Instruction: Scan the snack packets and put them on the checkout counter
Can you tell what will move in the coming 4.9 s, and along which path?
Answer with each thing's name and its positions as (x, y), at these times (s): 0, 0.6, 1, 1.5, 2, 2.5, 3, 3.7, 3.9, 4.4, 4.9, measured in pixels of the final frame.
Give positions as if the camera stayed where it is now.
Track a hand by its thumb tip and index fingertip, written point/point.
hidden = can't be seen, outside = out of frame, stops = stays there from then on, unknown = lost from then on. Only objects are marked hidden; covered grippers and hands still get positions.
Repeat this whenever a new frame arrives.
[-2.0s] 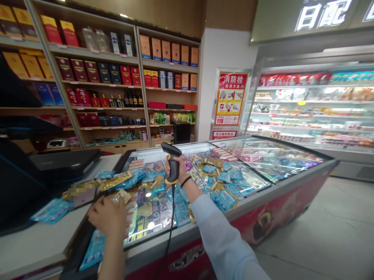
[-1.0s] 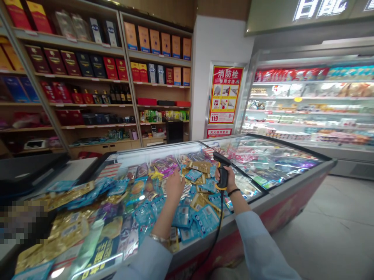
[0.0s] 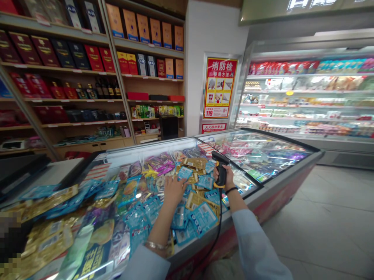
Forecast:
black and yellow barcode scanner: (221, 167) (221, 170) (216, 165) (209, 174) (210, 174) (210, 174) (215, 172) (148, 172) (117, 187) (113, 201) (122, 187)
blue snack packet: (185, 174) (169, 171) (158, 168) (161, 167) (162, 167) (162, 166) (163, 166) (62, 194) (36, 219) (41, 238) hidden
left hand: (186, 183)/(185, 181) (174, 191)/(173, 180) (160, 172)/(155, 169) (162, 171)/(160, 168) (162, 171)/(159, 166) (162, 171)/(159, 167) (162, 172)/(159, 165) (68, 198)/(67, 191) (33, 215)/(33, 212) (29, 232)/(15, 236) (56, 203)/(42, 204)
right hand: (223, 165)/(217, 166) (222, 165)/(216, 166) (217, 162)/(211, 163) (208, 169)/(202, 170) (208, 170)/(202, 172) (209, 172)/(202, 173) (215, 170)/(208, 172) (149, 170)/(141, 172) (118, 183)/(111, 186) (114, 195)/(107, 199) (121, 180)/(110, 183)

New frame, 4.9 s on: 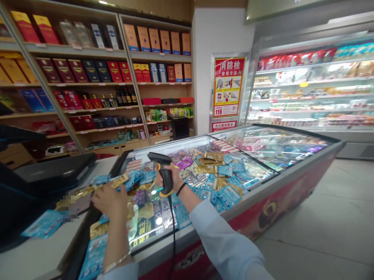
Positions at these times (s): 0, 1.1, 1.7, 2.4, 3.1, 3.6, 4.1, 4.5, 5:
black and yellow barcode scanner: (165, 171) (238, 155) (236, 156) (236, 161) stops
gold snack packet: hidden (207, 168) (206, 169) (194, 154) (192, 155) (191, 157) stops
left hand: (120, 183)/(110, 184) (198, 167)/(194, 164) (202, 173)/(195, 168) (191, 157)/(190, 157) (191, 158)/(189, 157) stops
right hand: (165, 165)/(156, 168) (238, 153)/(233, 154) (237, 154)/(232, 156) (236, 157)/(230, 159) stops

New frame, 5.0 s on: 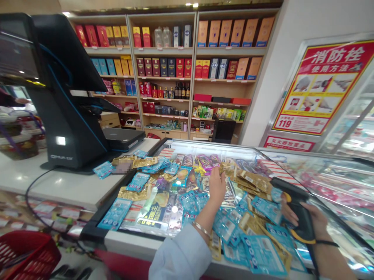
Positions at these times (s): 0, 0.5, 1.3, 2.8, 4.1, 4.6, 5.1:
black and yellow barcode scanner: (297, 206) (298, 196) (190, 173) (183, 182) (179, 186) (179, 184) (186, 180)
gold snack packet: (221, 169) (206, 158) (136, 189) (136, 199) stops
left hand: (222, 172)/(222, 168) (201, 162)/(200, 160) (127, 182)/(128, 177) (122, 177)/(124, 172) (122, 170)/(116, 167) (134, 168)/(123, 161) (133, 161)/(126, 157)
right hand: (298, 200)/(287, 200) (298, 191)/(283, 188) (190, 172)/(185, 173) (183, 177)/(178, 180) (175, 178)/(177, 180) (177, 180)/(177, 182) (184, 177)/(191, 177)

